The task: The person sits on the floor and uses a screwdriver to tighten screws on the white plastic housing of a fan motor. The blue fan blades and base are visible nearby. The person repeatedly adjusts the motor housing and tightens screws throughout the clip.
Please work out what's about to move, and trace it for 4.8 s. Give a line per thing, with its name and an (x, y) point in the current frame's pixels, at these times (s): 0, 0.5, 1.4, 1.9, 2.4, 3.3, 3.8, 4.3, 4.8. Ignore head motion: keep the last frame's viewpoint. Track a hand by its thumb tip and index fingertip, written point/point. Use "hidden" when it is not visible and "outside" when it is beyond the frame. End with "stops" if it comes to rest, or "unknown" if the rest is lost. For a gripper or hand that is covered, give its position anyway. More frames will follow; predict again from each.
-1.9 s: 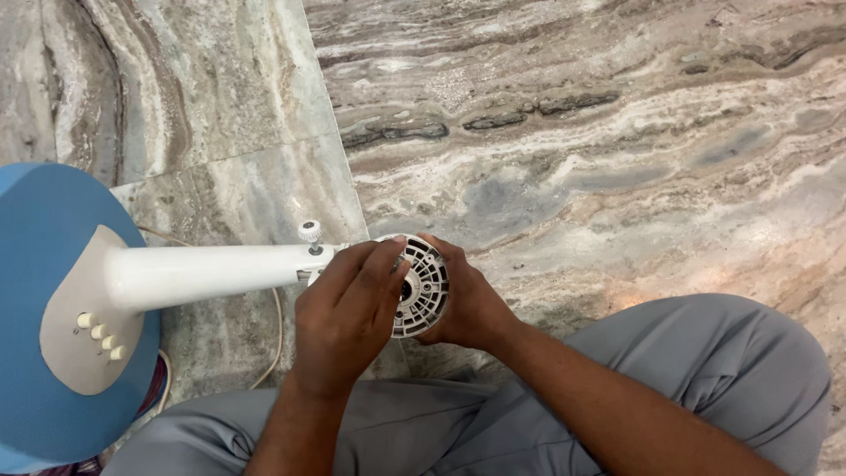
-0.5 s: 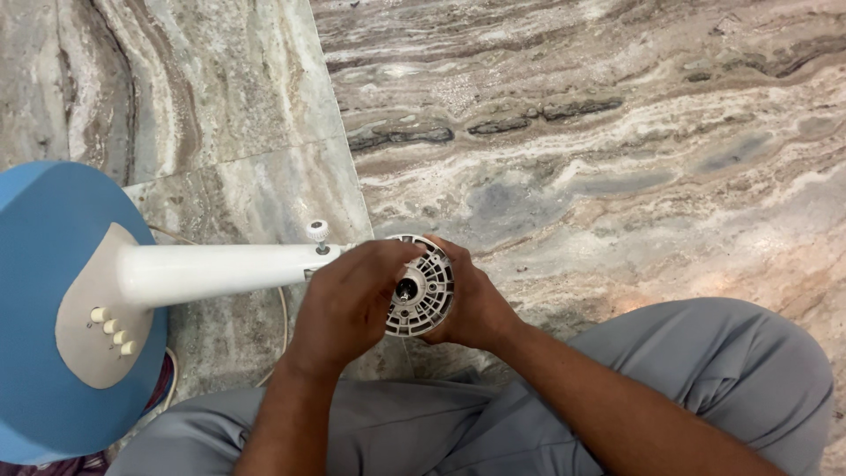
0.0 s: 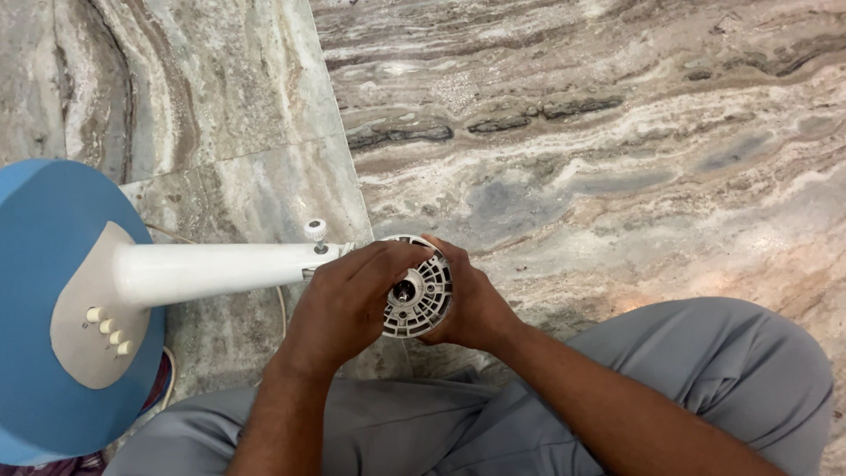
green-handled screwdriver: hidden hidden hidden hidden hidden (390, 268) (399, 255) stops
left hand: (401, 276)/(422, 248) (409, 276)/(433, 262) (416, 278)/(422, 250) (402, 273)/(430, 247) (404, 267)/(409, 248) (429, 270)/(412, 237) (414, 260)/(414, 234) (420, 256)/(425, 226) (419, 257)/(431, 229)

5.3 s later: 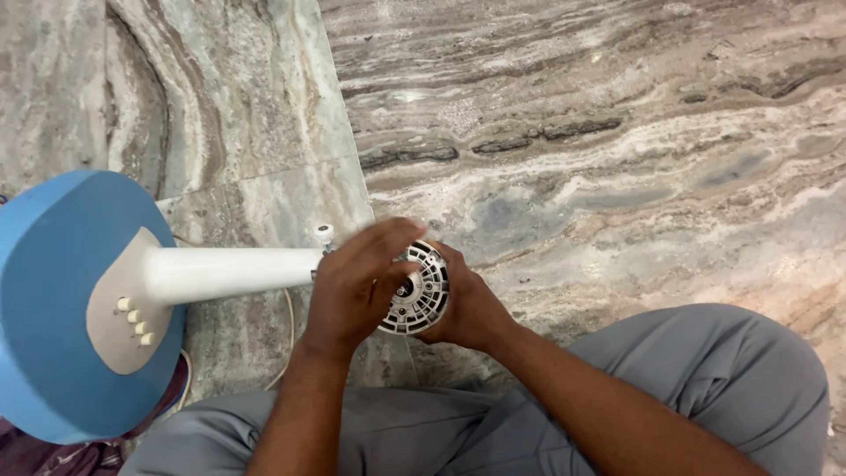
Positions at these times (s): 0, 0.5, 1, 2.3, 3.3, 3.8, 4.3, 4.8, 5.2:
green-handled screwdriver: (400, 254) hidden hidden hidden (391, 242) (386, 232) (378, 235) (377, 233) (385, 233)
left hand: (419, 262)/(421, 227) (416, 259)/(419, 234) (408, 267)/(422, 230) (407, 250)/(410, 228) (400, 251)/(400, 205) (414, 235)/(385, 214) (394, 235)/(383, 205) (402, 229)/(378, 211) (405, 230)/(386, 202)

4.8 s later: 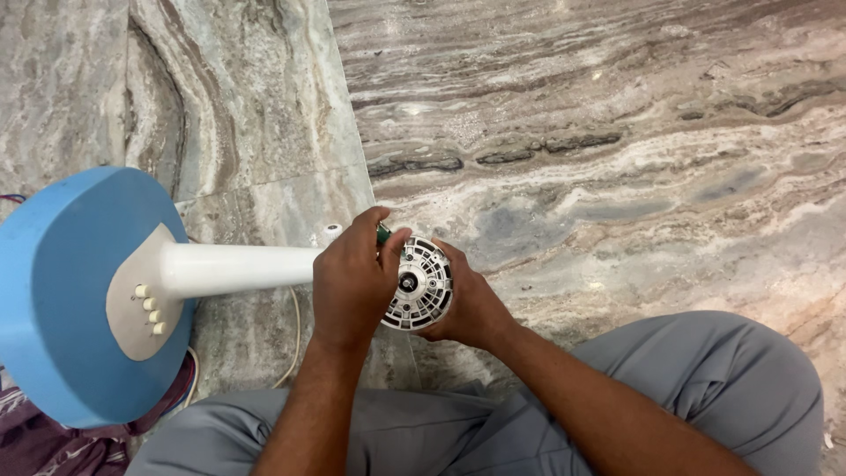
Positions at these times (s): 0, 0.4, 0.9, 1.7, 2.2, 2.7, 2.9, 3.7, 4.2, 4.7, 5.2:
green-handled screwdriver: (383, 235) (392, 234) (393, 235) (396, 237) (385, 234) (335, 233) (356, 229) (385, 236) (387, 236) (397, 241) (403, 233)
left hand: (407, 232)/(385, 214) (410, 232)/(393, 205) (419, 246)/(419, 209) (419, 237)/(409, 192) (414, 227)/(398, 193) (360, 223)/(329, 191) (384, 224)/(358, 193) (414, 232)/(392, 215) (415, 232)/(394, 215) (424, 242)/(413, 205) (426, 235)/(414, 183)

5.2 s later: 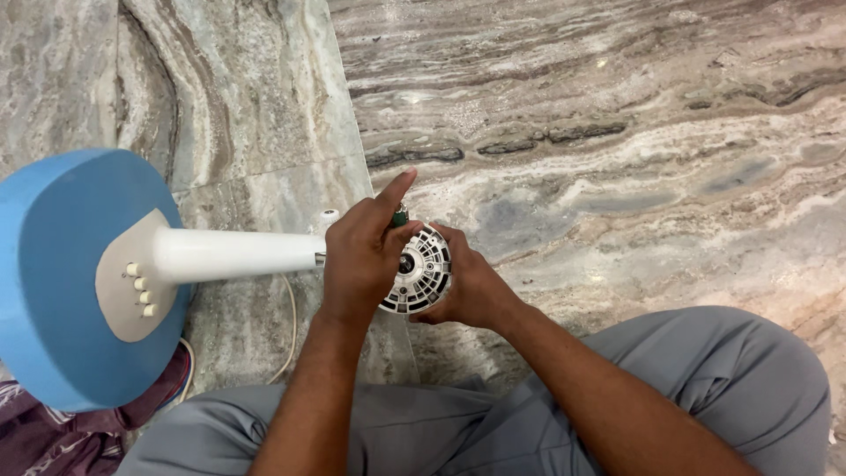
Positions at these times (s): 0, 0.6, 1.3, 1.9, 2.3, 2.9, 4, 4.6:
table fan body with blue base and white motor housing: (233, 254) (232, 254) (229, 259) (227, 256) (246, 237) (209, 262) stops
green-handled screwdriver: (399, 219) (402, 217) (336, 220) (278, 310) (214, 446) outside (58, 474) (360, 258)
left hand: (423, 222)/(411, 167) (419, 224)/(412, 168) (358, 211)/(335, 179) (303, 303)/(238, 251) (217, 437)/(178, 395) outside (97, 472)/(72, 469) (376, 272)/(361, 279)
right hand: (412, 321)/(434, 225) (412, 321)/(432, 226) (412, 321)/(431, 223) (406, 325)/(425, 220) (407, 311)/(416, 217) outside outside/(299, 473) (430, 264)/(427, 246)

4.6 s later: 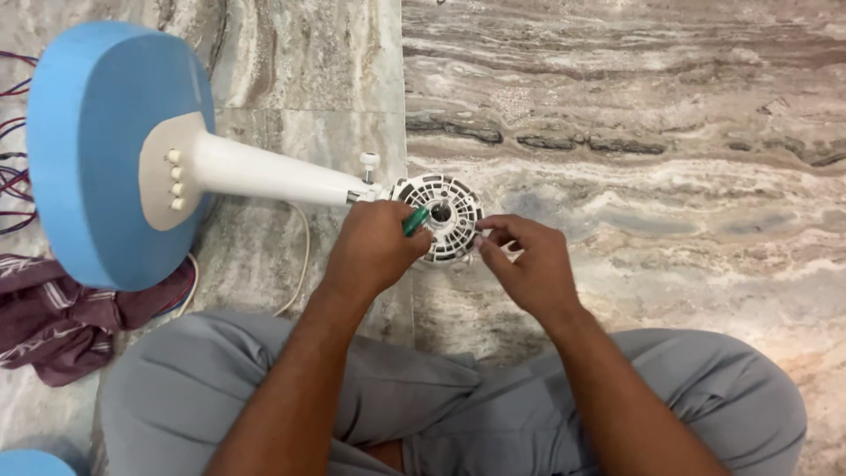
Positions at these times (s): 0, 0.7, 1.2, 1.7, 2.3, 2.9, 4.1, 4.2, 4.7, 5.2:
table fan body with blue base and white motor housing: (262, 173) (274, 180) (275, 183) (275, 181) (273, 179) (280, 187) stops
green-handled screwdriver: (414, 221) (412, 220) (408, 230) (433, 244) (396, 222) (409, 235) (458, 254) (476, 259) (475, 254) (470, 255)
left hand: (428, 237)/(410, 242) (431, 228)/(413, 244) (424, 235)/(411, 238) (440, 251)/(433, 245) (417, 221)/(409, 217) (428, 247)/(423, 238) (476, 243)/(469, 231) (478, 247)/(476, 239) (462, 250)/(468, 241) (455, 250)/(460, 245)
right hand: (480, 240)/(479, 223) (503, 218)/(510, 197) (429, 292)/(492, 197) (433, 283)/(488, 197) (431, 288)/(490, 199) (438, 283)/(492, 204) (431, 284)/(486, 208) stops

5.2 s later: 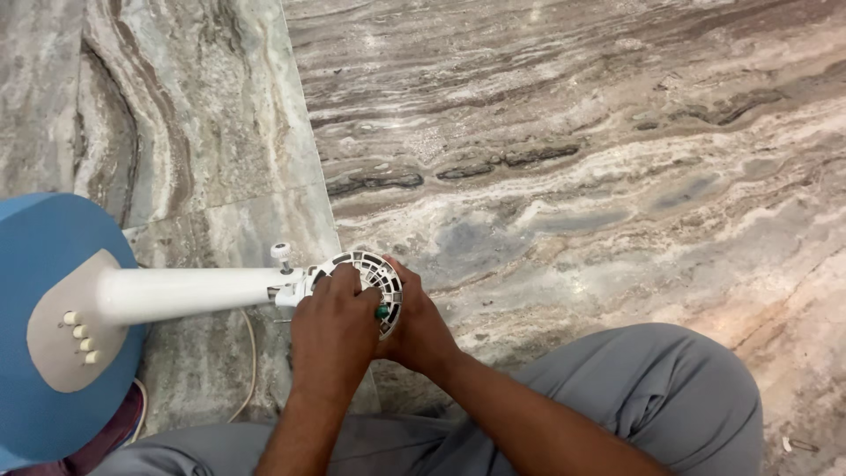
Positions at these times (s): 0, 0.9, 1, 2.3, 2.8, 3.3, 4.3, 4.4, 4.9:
green-handled screwdriver: (381, 312) (376, 311) (378, 308) (359, 276) (366, 277) (368, 277) (377, 288) (373, 283) (363, 286)
left hand: (365, 311)/(369, 304) (369, 308)/(375, 298) (371, 306)/(376, 295) (376, 279)/(363, 250) (383, 279)/(372, 255) (384, 278)/(374, 254) (375, 284)/(388, 259) (371, 284)/(385, 255) (366, 282)/(368, 258)

